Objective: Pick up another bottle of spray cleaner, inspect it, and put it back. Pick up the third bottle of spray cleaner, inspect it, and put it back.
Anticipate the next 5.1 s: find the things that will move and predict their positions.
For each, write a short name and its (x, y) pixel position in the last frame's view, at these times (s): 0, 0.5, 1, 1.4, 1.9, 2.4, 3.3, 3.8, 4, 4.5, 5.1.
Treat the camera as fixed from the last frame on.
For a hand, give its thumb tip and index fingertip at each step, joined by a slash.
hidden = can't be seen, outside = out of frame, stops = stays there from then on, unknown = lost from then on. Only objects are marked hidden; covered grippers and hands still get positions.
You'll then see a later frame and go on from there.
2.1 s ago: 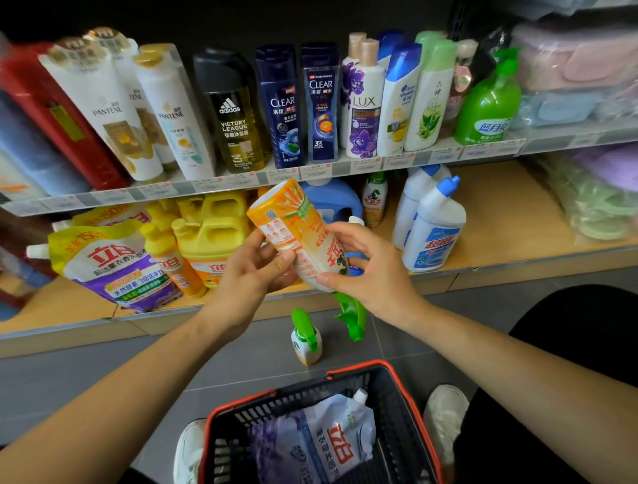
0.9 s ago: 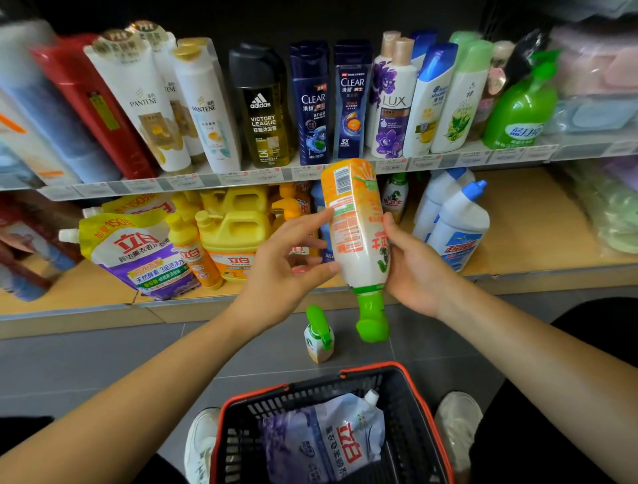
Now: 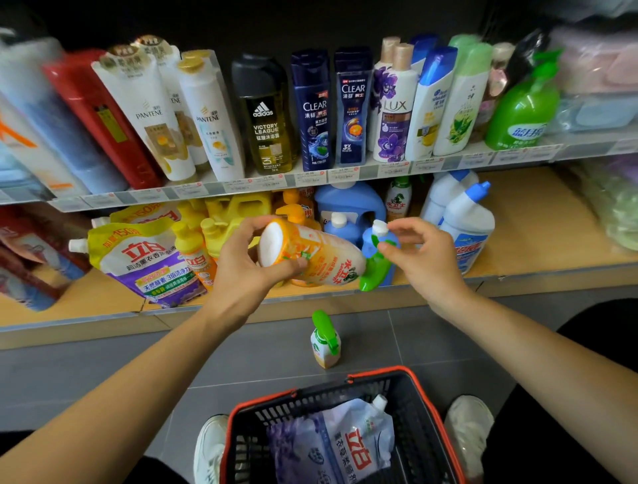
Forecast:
white and orange spray bottle with green trigger: (324, 256) (339, 247) (393, 309) (395, 332) (393, 343) stops
white and orange spray bottle with green trigger: (399, 198) (399, 198) (399, 198) (399, 198) (399, 198) (402, 194) (407, 205) (412, 222) (416, 222) (449, 248) (347, 328)
left hand: (309, 262)/(280, 224) (297, 271)/(284, 246) (338, 285)/(339, 275) (378, 251)/(385, 216) (376, 241)/(367, 218) (371, 238)/(363, 213) (371, 239)/(363, 213) (371, 240)/(365, 213) (369, 240)/(366, 212) (396, 250)/(397, 216) (336, 266)/(339, 247)
right hand: (378, 243)/(387, 225) (397, 229)/(395, 215) (388, 284)/(385, 263) (400, 323)/(393, 306) (391, 335)/(394, 320) (388, 213)/(410, 198) (389, 218)/(408, 208) (403, 229)/(416, 224) (404, 231)/(413, 227) (415, 233)/(417, 228) (373, 264)/(375, 244)

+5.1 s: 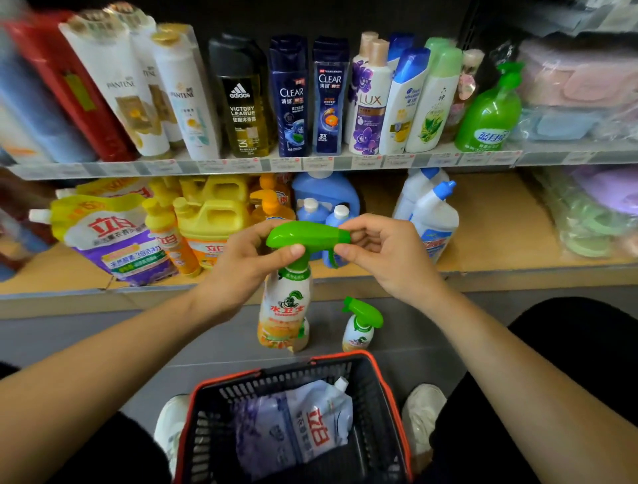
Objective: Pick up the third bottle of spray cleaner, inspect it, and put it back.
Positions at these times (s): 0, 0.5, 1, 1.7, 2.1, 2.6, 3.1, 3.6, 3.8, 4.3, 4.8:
white and orange spray bottle with green trigger: (287, 294) (267, 308) (285, 286) (289, 285) (284, 270) (277, 259) (271, 257) (279, 239) (278, 237) (281, 227) (274, 228)
left hand: (299, 249)/(304, 231) (278, 256)/(288, 244) (294, 272)/(292, 244) (282, 244)/(282, 226) (257, 218)/(260, 203) (261, 219)/(245, 180) (242, 205)/(224, 191) (268, 228)/(270, 206) (277, 234)/(264, 194) (282, 246)/(255, 186) (281, 237)/(243, 191)
right hand: (335, 249)/(337, 230) (314, 258)/(319, 241) (323, 252)/(328, 248) (329, 267)/(325, 238) (303, 316)/(313, 272) (302, 293)/(307, 266) (301, 283)/(298, 262) (316, 264)/(301, 252) (320, 257)/(302, 255) (317, 258)/(302, 257) (294, 288)/(309, 243)

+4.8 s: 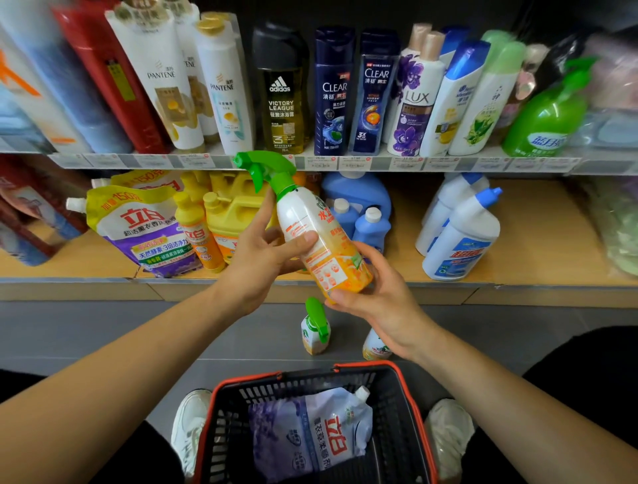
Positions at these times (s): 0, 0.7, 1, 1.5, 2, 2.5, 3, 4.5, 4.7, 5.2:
white and orange spray bottle with green trigger: (314, 232) (335, 247) (345, 262) (347, 288) (335, 268) (344, 282) (343, 273) (367, 291) (389, 305) (390, 301)
left hand: (317, 240)/(278, 189) (320, 263)/(312, 257) (329, 290)/(326, 229) (344, 306)/(349, 251) (339, 295)/(331, 235) (346, 310)/(348, 251) (347, 304)/(342, 246) (333, 286)/(346, 286) (361, 303)/(368, 282) (386, 263)/(390, 266)
right hand: (329, 296)/(344, 247) (355, 274)/(379, 227) (362, 278)/(372, 223) (351, 290)/(356, 241) (354, 282)/(345, 262) (343, 284)/(355, 252) (361, 268)/(359, 249) (373, 256)/(365, 252) (389, 260)/(386, 244) (401, 230)/(400, 215)

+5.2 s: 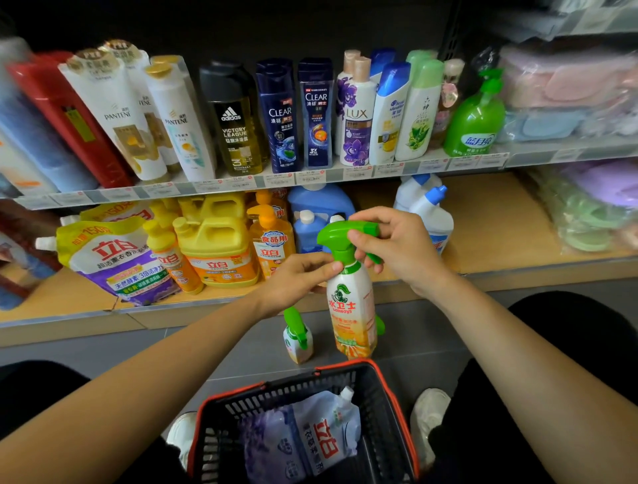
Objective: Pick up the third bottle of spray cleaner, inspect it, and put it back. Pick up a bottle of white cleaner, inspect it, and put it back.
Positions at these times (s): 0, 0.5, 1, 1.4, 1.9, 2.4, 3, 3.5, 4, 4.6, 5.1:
white and orange spray bottle with green trigger: (379, 327) (379, 327) (379, 327) (379, 327) (359, 331) (366, 333) (436, 257) (459, 243) (453, 245) (413, 236) (391, 235)
white and orange spray bottle with green trigger: (297, 336) (298, 334) (305, 334) (296, 322) (295, 301) (310, 297) (374, 239) (383, 231) (385, 230) (383, 198) (383, 198)
white and orange spray bottle with green trigger: (350, 299) (385, 242) (372, 234) (381, 185) stops
white cleaner bottle with angled blue cap: (432, 222) (432, 222) (432, 222) (432, 222) (432, 222) (432, 222) (432, 222) (432, 222) (432, 222) (432, 222) (423, 234)
left hand: (343, 265)/(350, 268) (292, 334)/(301, 307) (307, 331)/(304, 313) (298, 314)/(297, 299) (295, 286)/(291, 269) (315, 283)/(310, 268) (374, 222)/(370, 202) (384, 218)/(378, 198) (385, 213)/(386, 196) (388, 257)/(377, 234) (391, 261)/(373, 240)
right hand: (350, 234)/(348, 221) (377, 202)/(381, 206) (380, 215)/(390, 216) (366, 276)/(374, 269) (353, 312)/(362, 309) (379, 320)/(380, 321) (438, 233)/(443, 240) (451, 226)/(454, 234) (438, 232)/(439, 239) (417, 215)/(419, 219) (424, 204)/(435, 211)

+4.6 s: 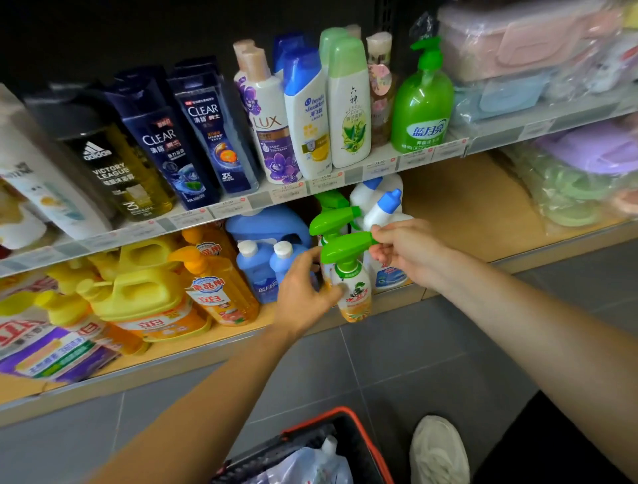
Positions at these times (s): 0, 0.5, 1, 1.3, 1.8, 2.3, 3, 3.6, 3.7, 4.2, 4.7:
white and orange spray bottle with green trigger: (351, 282) (337, 272) (336, 262) (336, 264) (316, 268) stops
white cleaner bottle with angled blue cap: (387, 239) (386, 247) (389, 245) (395, 248) (353, 293) (280, 341) (275, 369) (284, 337) (282, 322) (278, 296) (297, 338)
left hand: (344, 287)/(329, 258) (353, 285)/(330, 262) (351, 276)/(321, 247) (340, 286)/(316, 264) (366, 329)/(341, 284) (269, 385)/(271, 334) (270, 425)/(261, 381) (263, 377)/(262, 339) (254, 363)/(257, 328) (231, 320)/(227, 315) (265, 388)/(263, 315)
right hand: (370, 231)/(373, 236) (377, 215)/(391, 221) (375, 215)/(386, 201) (390, 218)/(400, 204) (343, 236)/(348, 227) (267, 308)/(256, 279) (277, 300)/(272, 295) (294, 346)/(295, 303) (301, 387)/(294, 335) (295, 371)/(314, 322) (298, 381)/(290, 327)

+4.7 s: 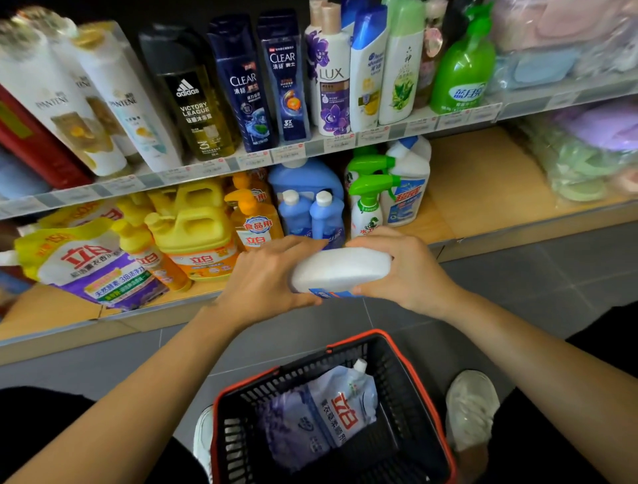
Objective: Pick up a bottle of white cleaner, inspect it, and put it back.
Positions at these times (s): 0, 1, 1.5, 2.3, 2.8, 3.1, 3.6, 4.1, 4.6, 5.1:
white cleaner bottle with angled blue cap: (337, 272) (338, 253) (336, 254) (330, 250) (324, 233) (325, 236) (334, 236) (362, 236) (344, 229) (384, 212)
left hand: (322, 297)/(321, 240) (327, 287)/(309, 245) (326, 288)/(307, 244) (322, 264)/(308, 239) (313, 255)/(314, 231) (312, 249)/(312, 230) (321, 239)/(311, 222) (343, 243)/(337, 212) (341, 248)/(334, 214) (347, 276)/(343, 253)
right hand: (353, 290)/(347, 248) (368, 230)/(375, 214) (377, 231)/(372, 210) (350, 282)/(350, 248) (342, 280)/(361, 223) (353, 265)/(366, 220) (360, 241)/(365, 213) (360, 247)/(356, 222) (371, 229)/(368, 213) (406, 208)/(392, 201)

